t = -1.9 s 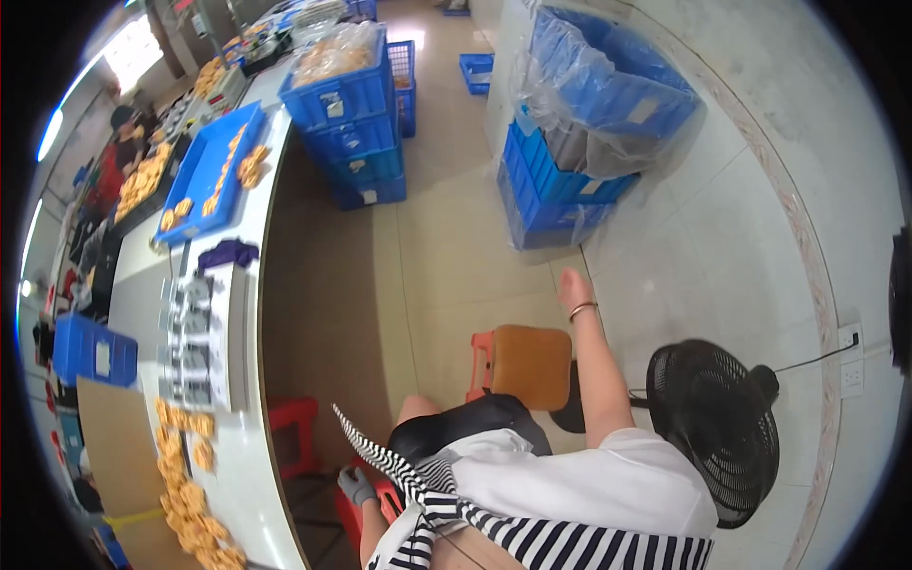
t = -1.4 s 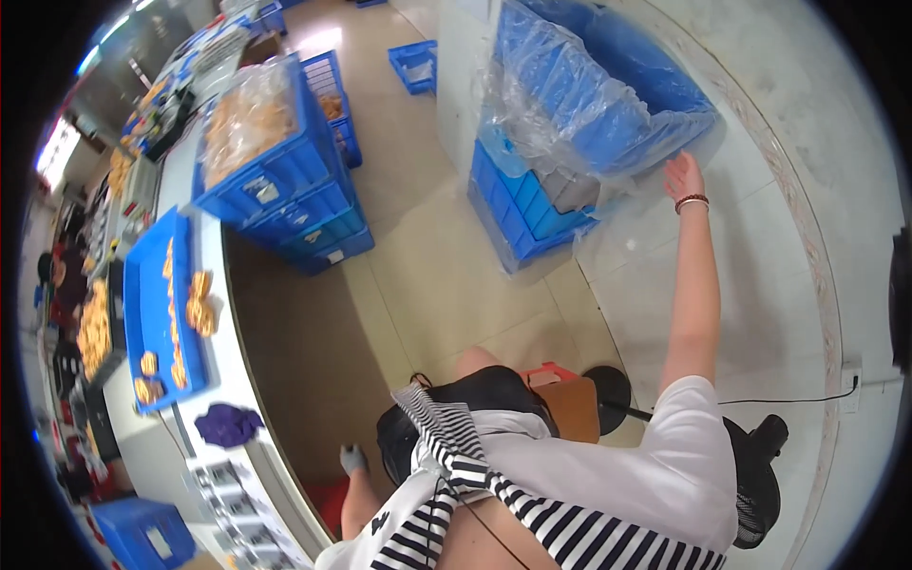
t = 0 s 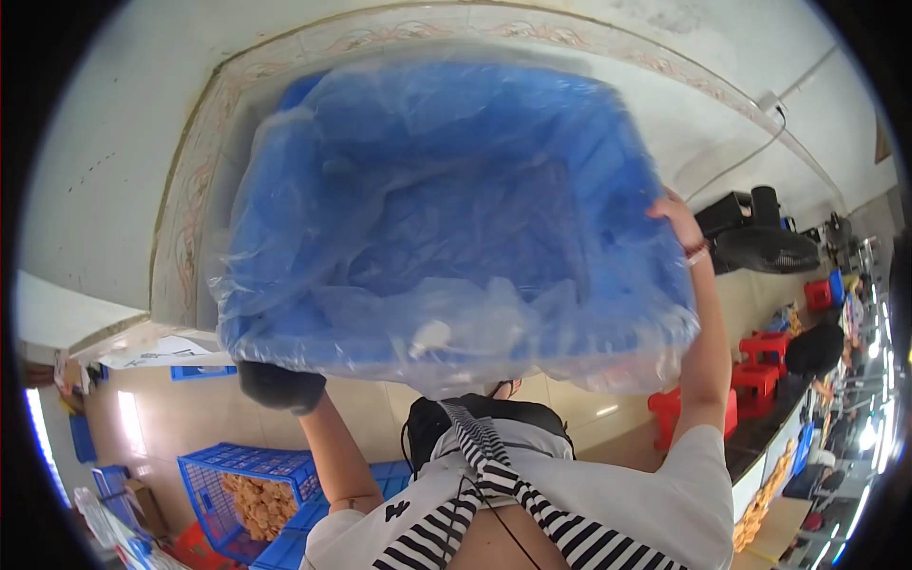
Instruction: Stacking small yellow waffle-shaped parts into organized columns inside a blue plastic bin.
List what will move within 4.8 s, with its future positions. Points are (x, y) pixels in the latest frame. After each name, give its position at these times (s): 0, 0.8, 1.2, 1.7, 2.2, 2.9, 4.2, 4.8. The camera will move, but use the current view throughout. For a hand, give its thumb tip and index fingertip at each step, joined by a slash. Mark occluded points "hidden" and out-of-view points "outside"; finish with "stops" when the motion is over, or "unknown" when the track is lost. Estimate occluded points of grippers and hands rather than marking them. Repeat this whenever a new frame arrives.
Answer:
blue plastic bin: (456, 221) (675, 465) (680, 485) (728, 417) (729, 387) (732, 398) (740, 413) (740, 413)
clear plastic liner bag: (456, 242) (671, 462) (670, 493) (720, 435) (725, 411) (726, 403) (739, 412) (727, 414)
left hand: (266, 341)/(253, 316) (634, 407)/(634, 390) (668, 414)/(673, 404) (701, 334)/(704, 329) (704, 303)/(708, 296) (746, 338)/(742, 329) (765, 388)/(765, 390) (758, 417)/(760, 421)
right hand: (654, 207)/(642, 193) (662, 562)/(676, 554) outside (715, 501)/(717, 498) (731, 451)/(730, 450) (701, 452)/(695, 456) (703, 479)/(699, 477) (700, 476)/(694, 485)

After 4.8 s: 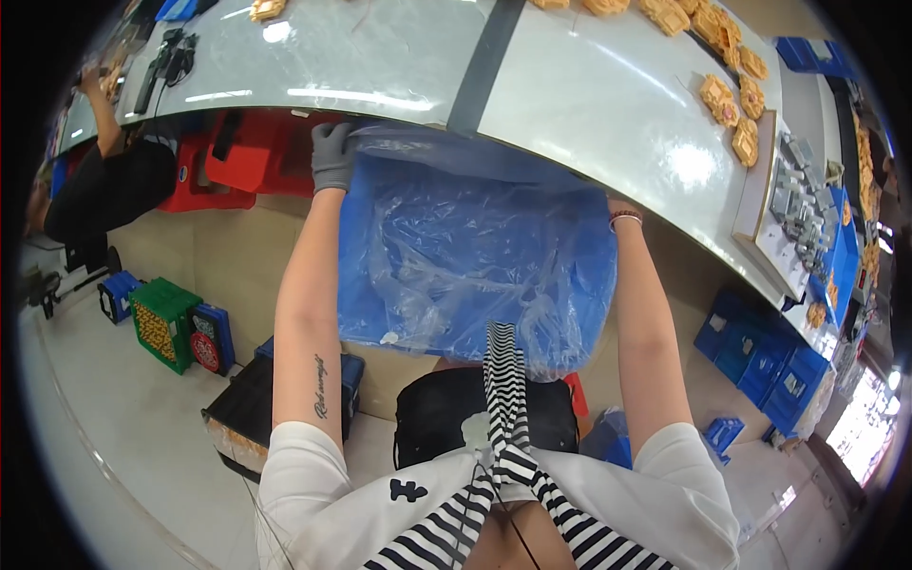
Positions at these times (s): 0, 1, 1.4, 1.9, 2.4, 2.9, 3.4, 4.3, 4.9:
blue plastic bin: (477, 249) (518, 236) (482, 240) (468, 229) (482, 232) (478, 243) stops
clear plastic liner bag: (477, 245) (523, 243) (486, 247) (471, 236) (479, 241) (469, 249) stops
yellow waffle-shaped part: (718, 100) (718, 100) (718, 100) (718, 100) (718, 100) (718, 100) (718, 100) (709, 137) (702, 181)
yellow waffle-shaped part: (745, 142) (745, 142) (745, 142) (745, 142) (745, 142) (745, 142) (745, 142) (729, 148) (716, 186)
left hand: (358, 138)/(355, 122) (355, 126)/(363, 126) (340, 194)/(344, 189) (340, 217)/(335, 218) (353, 274)/(335, 287) (439, 341)/(451, 338) (471, 327)/(471, 321) (702, 123)/(687, 92) (694, 196)/(684, 165)
right hand: (605, 174)/(618, 162) (650, 189)/(656, 185) (616, 272)/(609, 272) (569, 292)/(581, 286) (593, 304)/(615, 289) (674, 315)/(680, 298) (705, 281)/(719, 253) (716, 158)/(727, 157) (700, 197)/(694, 178)

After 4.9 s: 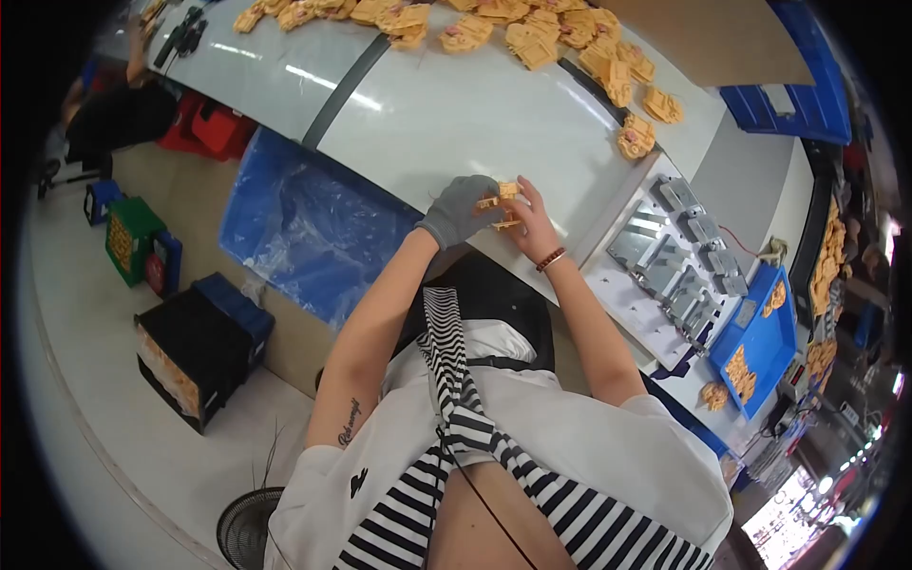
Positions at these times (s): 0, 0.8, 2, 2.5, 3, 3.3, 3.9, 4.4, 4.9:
yellow waffle-shaped part: (492, 202) (342, 266) (388, 276) (372, 283) stops
yellow waffle-shaped part: (507, 208) (342, 278) (393, 287) (371, 296) stops
yellow waffle-shaped part: (617, 83) (617, 83) (617, 83) (617, 83) (608, 72) (566, 107) (453, 172) (484, 185) (484, 185)
yellow waffle-shaped part: (636, 137) (636, 137) (636, 137) (636, 137) (636, 137) (636, 137) (475, 186) (501, 209) (499, 206)
left hand: (495, 219)/(489, 188) (371, 272)/(354, 262) (386, 294)/(383, 277) (359, 257)/(354, 244) (398, 251)/(395, 236) (416, 242)/(414, 230) (463, 174)/(451, 164) (488, 198)/(474, 174) (485, 206)/(472, 172)
right hand: (508, 221)/(499, 201) (494, 221)/(496, 176) (498, 221)/(498, 176) (579, 130)/(616, 115) (588, 79)/(628, 83) (550, 114)/(583, 108) (475, 204)/(488, 157) (500, 228)/(500, 206) (488, 224)/(511, 187)

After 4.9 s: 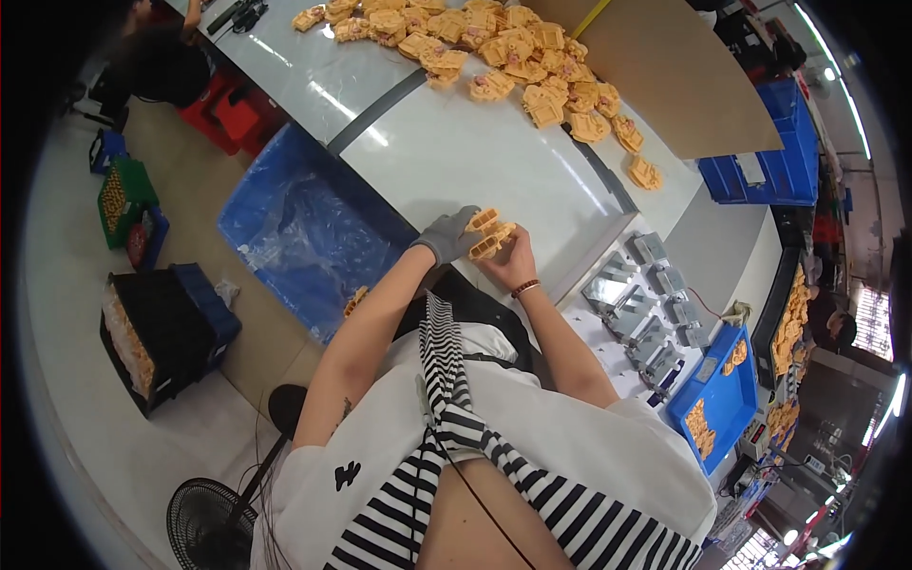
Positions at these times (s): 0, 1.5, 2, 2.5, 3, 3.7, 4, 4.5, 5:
yellow waffle-shaped part: (483, 221) (473, 219) (469, 216) (483, 241) (474, 217) (474, 226) (402, 229) (346, 270) (345, 287)
yellow waffle-shaped part: (493, 241) (482, 232) (490, 229) (490, 263) (478, 246) (486, 234) (403, 244) (348, 278) (350, 299)
left hand: (480, 240)/(472, 209) (476, 247)/(459, 213) (469, 240)/(459, 216) (479, 232)/(487, 206) (482, 234)/(475, 213) (482, 255)/(470, 225) (422, 238)/(407, 224) (358, 289)/(347, 269) (350, 299)/(345, 287)
right hand: (478, 259)/(505, 228) (475, 235)/(491, 221) (510, 237)/(503, 215) (500, 243)/(500, 208) (492, 238)/(503, 203) (489, 237)/(497, 210) (467, 230)/(478, 213) (473, 250)/(476, 218) (465, 251)/(469, 222)

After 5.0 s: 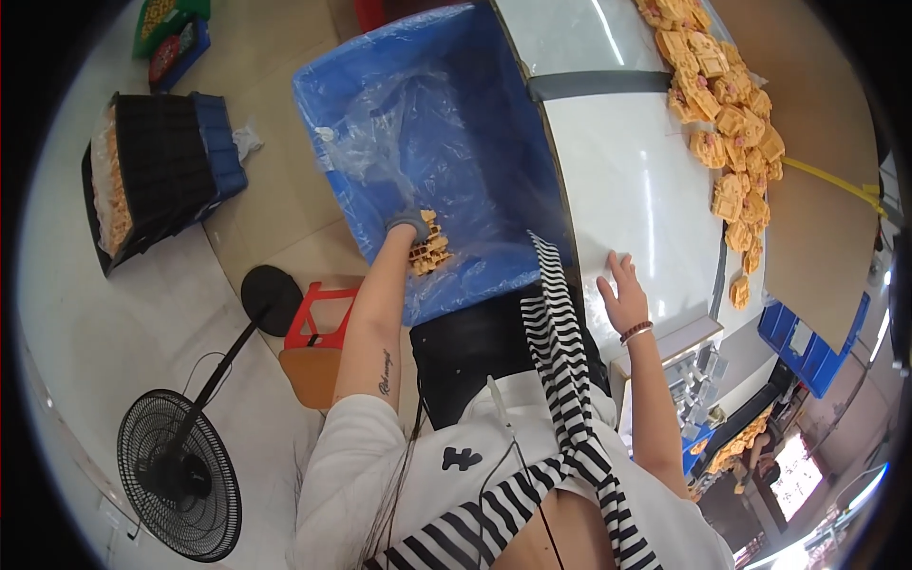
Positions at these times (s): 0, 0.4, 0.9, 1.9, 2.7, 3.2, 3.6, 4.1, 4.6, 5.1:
yellow waffle-shaped part: (740, 291) (740, 291) (734, 271) (716, 266) (689, 310) stops
yellow waffle-shaped part: (751, 256) (751, 256) (751, 256) hidden (712, 272) stops
left hand: (419, 229)/(415, 209) (424, 208)/(420, 191) (486, 219)/(501, 191) (582, 240)/(597, 222) (600, 226)/(611, 200) (604, 234)/(615, 204) (589, 223)/(605, 201) unknown
right hand: (598, 281)/(613, 252) (600, 280)/(614, 253) (731, 263)/(751, 276) (707, 277)/(711, 277) (679, 286)/(685, 288) (679, 288)/(686, 289) unknown

